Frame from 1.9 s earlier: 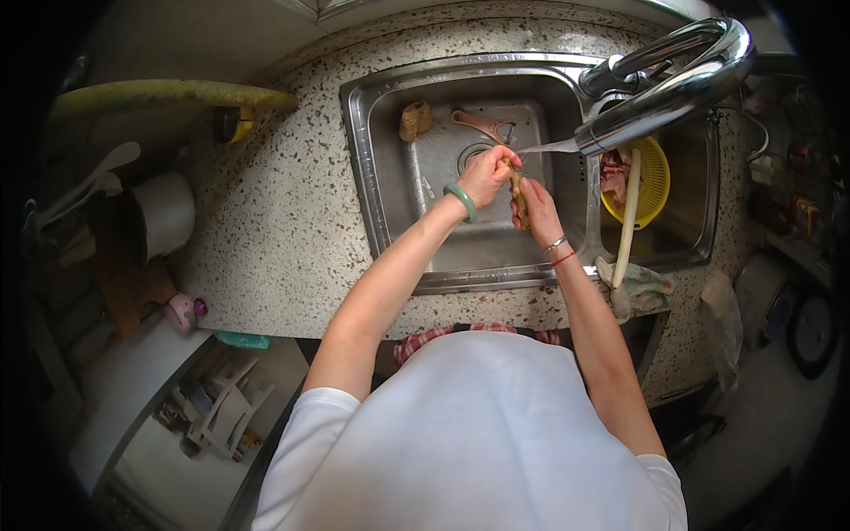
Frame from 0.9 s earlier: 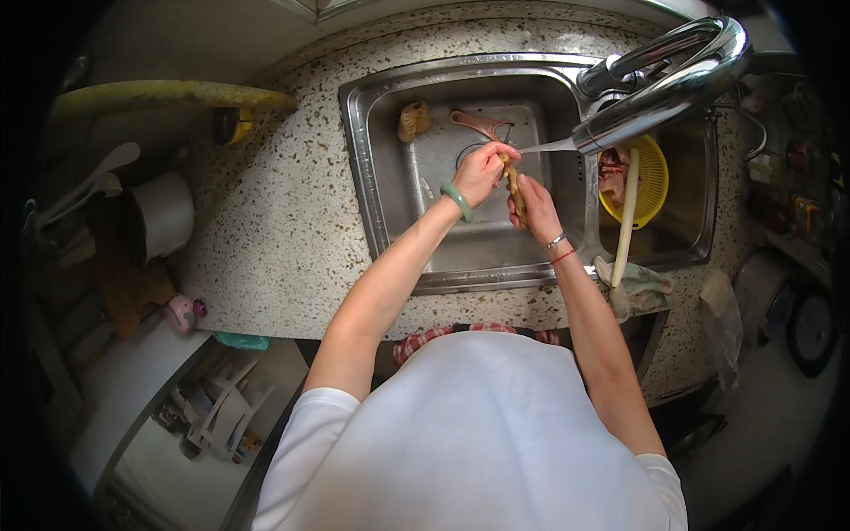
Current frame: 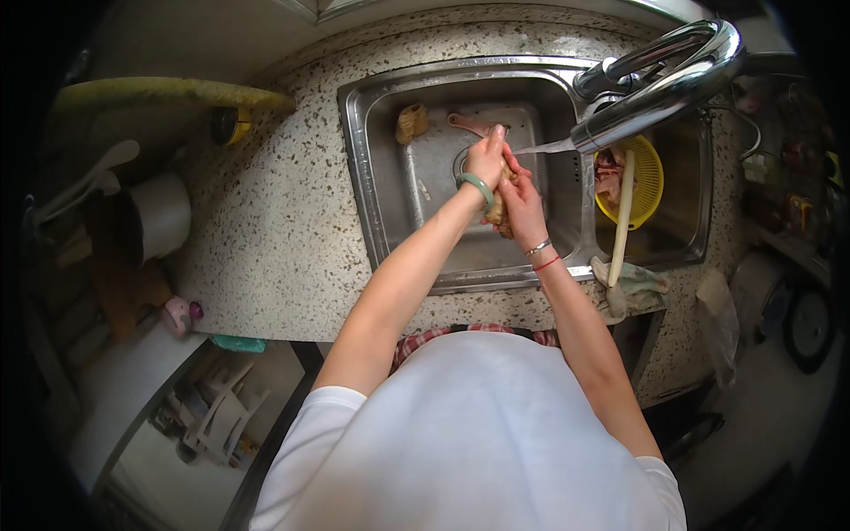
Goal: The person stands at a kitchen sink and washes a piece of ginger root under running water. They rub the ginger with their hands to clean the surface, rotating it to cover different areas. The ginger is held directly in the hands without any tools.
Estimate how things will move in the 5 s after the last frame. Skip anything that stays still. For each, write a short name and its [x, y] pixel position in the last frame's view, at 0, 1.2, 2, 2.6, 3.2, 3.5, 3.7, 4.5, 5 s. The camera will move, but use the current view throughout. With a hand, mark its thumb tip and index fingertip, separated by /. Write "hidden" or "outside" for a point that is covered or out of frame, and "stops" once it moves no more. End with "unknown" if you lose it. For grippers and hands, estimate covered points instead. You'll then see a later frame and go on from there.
long knobbly ginger root: [499, 203] [514, 177] [507, 182] [492, 178] [494, 181] [499, 172] [501, 157] [495, 156] [494, 158]
left hand: [506, 134]/[512, 149] [496, 134]/[492, 133] [491, 124]/[510, 138] [478, 145]/[488, 139] [492, 151]/[501, 148] [494, 152]/[494, 141] [498, 158]/[491, 132] [502, 177]/[487, 139] [500, 184]/[491, 143]
right hand: [506, 177]/[500, 175] [509, 184]/[515, 165] [501, 190]/[505, 179] [499, 151]/[492, 154] [509, 152]/[499, 162] [502, 142]/[496, 156] [503, 142]/[496, 155] [512, 153]/[505, 169] [516, 162]/[511, 158]

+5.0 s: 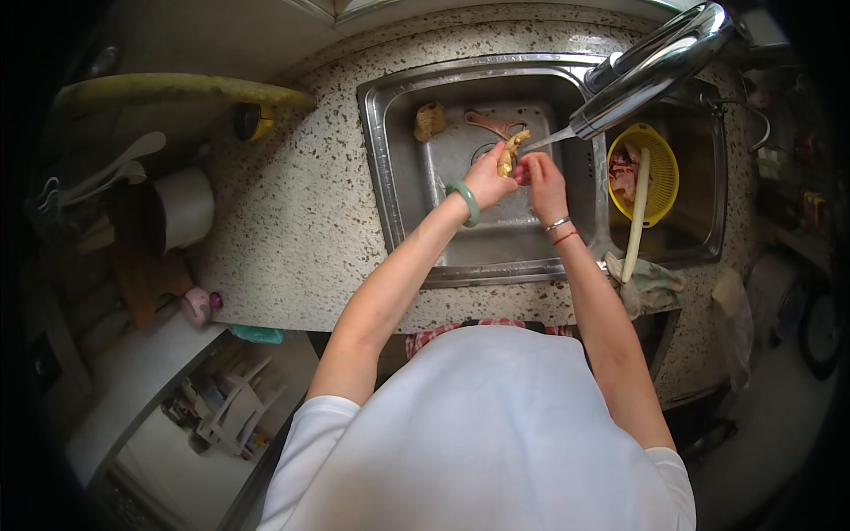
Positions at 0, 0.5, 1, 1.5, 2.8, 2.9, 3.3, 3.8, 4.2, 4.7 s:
long knobbly ginger root: [509, 154] [509, 157] [512, 149] [521, 159] [525, 157] [525, 161] [516, 163] [512, 166] [505, 156] [508, 179]
left hand: [515, 179]/[506, 139] [517, 165]/[509, 133] [512, 166]/[502, 131] [512, 176]/[520, 137] [512, 135]/[517, 141] [521, 144]/[523, 142] [506, 143]/[512, 150] [528, 168]/[521, 153] [518, 150]/[517, 152] [518, 146]/[519, 155]
right hand: [530, 158]/[526, 154] [523, 147]/[520, 147] [536, 140]/[535, 132] [529, 147]/[535, 142] [535, 152]/[530, 168] [531, 142]/[530, 158] [524, 145]/[517, 154] [526, 149]/[528, 165] [531, 139]/[517, 160] [535, 145]/[520, 152]

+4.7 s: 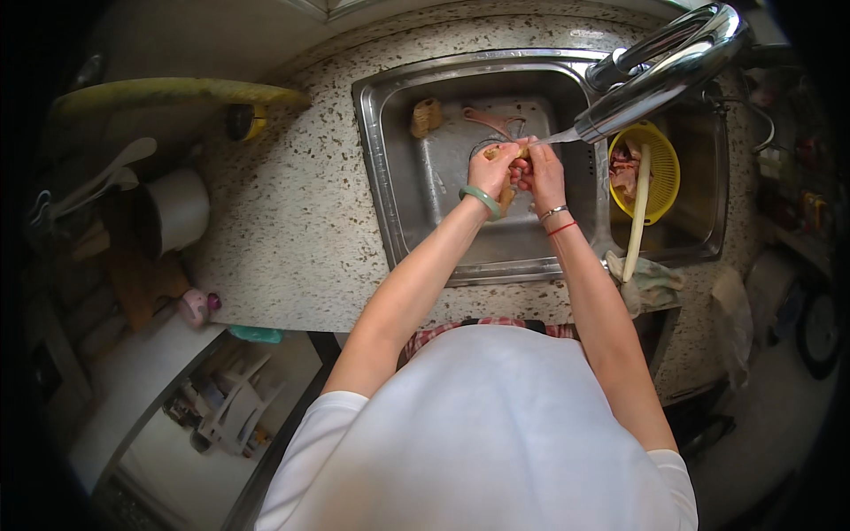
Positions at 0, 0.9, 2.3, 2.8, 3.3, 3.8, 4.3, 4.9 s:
long knobbly ginger root: [506, 177] [508, 157] [505, 161] [504, 166] [505, 169] [506, 185] [510, 169] [513, 172]
left hand: [516, 143]/[518, 152] [506, 150]/[507, 154] [518, 157]/[516, 155] [525, 156]/[521, 173] [522, 157]/[518, 178] [517, 158]/[516, 180] [523, 164]/[519, 182] [516, 162]/[513, 182]
right hand: [534, 141]/[519, 149] [510, 157]/[508, 148] [532, 140]/[527, 160] [530, 138]/[521, 156] [527, 140]/[516, 156] [528, 141]/[513, 158] [528, 145]/[520, 163] [526, 144]/[522, 169]

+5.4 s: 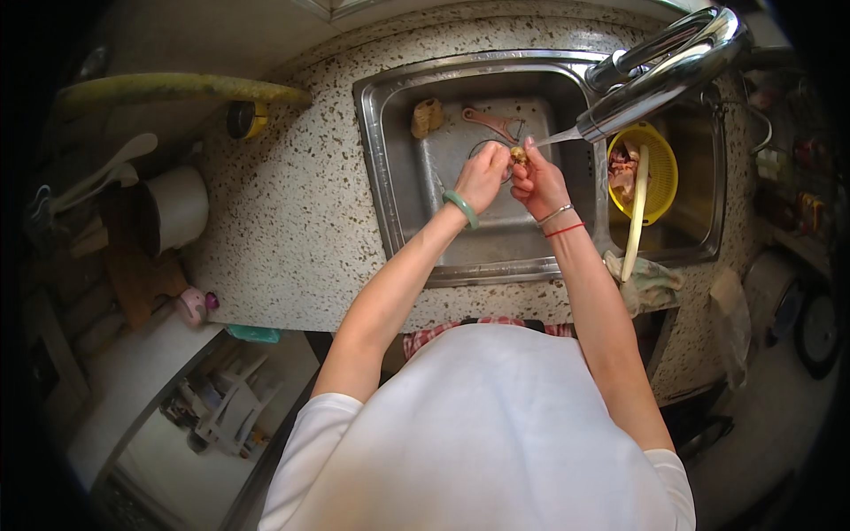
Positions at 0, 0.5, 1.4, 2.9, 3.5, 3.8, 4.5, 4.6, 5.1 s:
long knobbly ginger root: [515, 158] [514, 154] [518, 156] [514, 156] [511, 162] [510, 178] [518, 150] [521, 155] [514, 163]
left hand: [508, 152]/[505, 164] [517, 156]/[511, 167] [517, 161]/[508, 168] [518, 153]/[527, 141] [522, 145]/[525, 144] [522, 132]/[533, 139] [531, 153]/[526, 144] [530, 155]/[524, 147] [522, 141]/[526, 140]
right hand: [529, 138]/[522, 159] [528, 141]/[514, 152] [530, 144]/[512, 145] [533, 142]/[518, 158] [531, 139]/[515, 156] [543, 139]/[528, 154] [537, 139]/[524, 152] [533, 141]/[524, 156] [533, 142]/[515, 147]

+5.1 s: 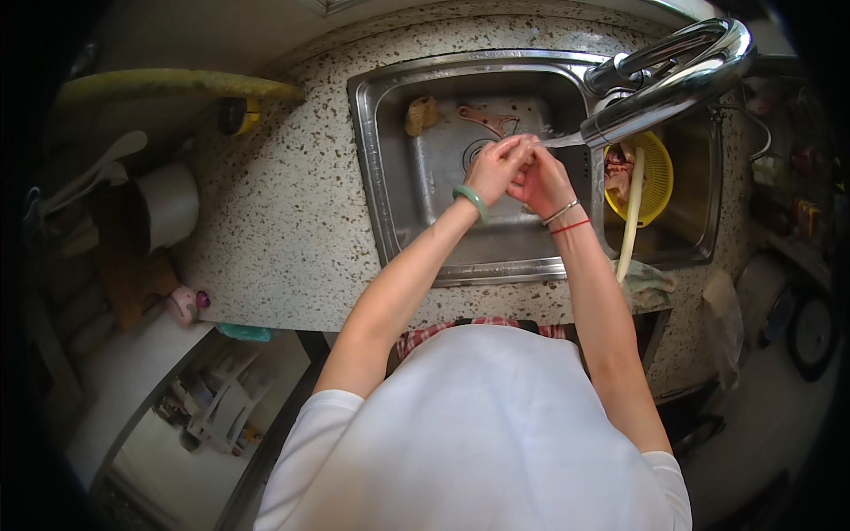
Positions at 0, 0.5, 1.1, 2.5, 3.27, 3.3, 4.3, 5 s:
long knobbly ginger root: [514, 163] [518, 191] [517, 173] [520, 158] stops
left hand: [524, 142]/[526, 141] [535, 148]/[528, 146] [507, 119]/[518, 127] [512, 145]/[525, 145] [515, 159]/[518, 147] stops
right hand: [534, 144]/[516, 148] [534, 182]/[537, 185] [526, 158]/[511, 169] [520, 166]/[520, 151] [517, 163]/[513, 150] [516, 163]/[512, 150] [510, 173]/[508, 160] [511, 171]/[514, 164]

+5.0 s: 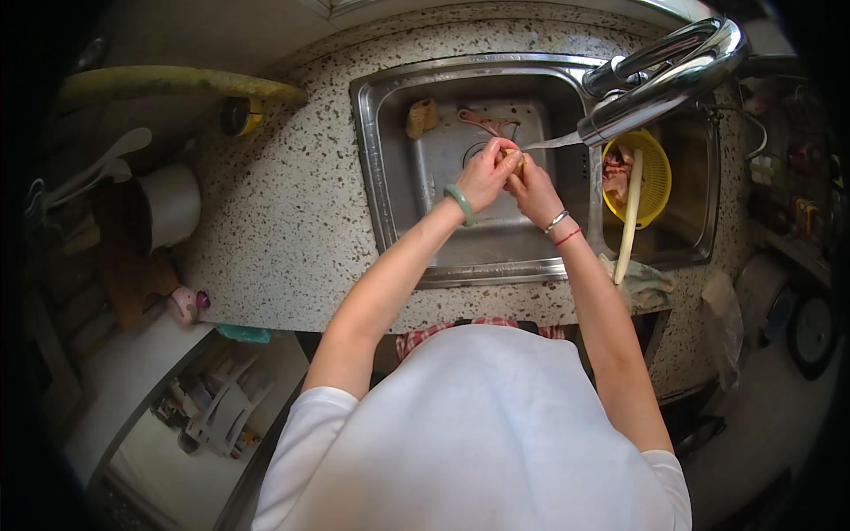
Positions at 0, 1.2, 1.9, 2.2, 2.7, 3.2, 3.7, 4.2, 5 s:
left hand: [509, 155]/[512, 152] [509, 152]/[521, 144] [507, 155]/[516, 142] [512, 155]/[511, 145] [507, 152]/[500, 158] [513, 139]/[507, 146] [511, 132]/[521, 147] [515, 138]/[511, 149] [488, 117]/[501, 137]
right hand: [506, 172]/[509, 165] [501, 177]/[514, 165] [504, 179]/[516, 158] [508, 176]/[521, 162] [505, 178]/[521, 164] [505, 178]/[519, 169] [521, 170]/[528, 159] [508, 179]/[513, 171] [513, 171]/[514, 150]

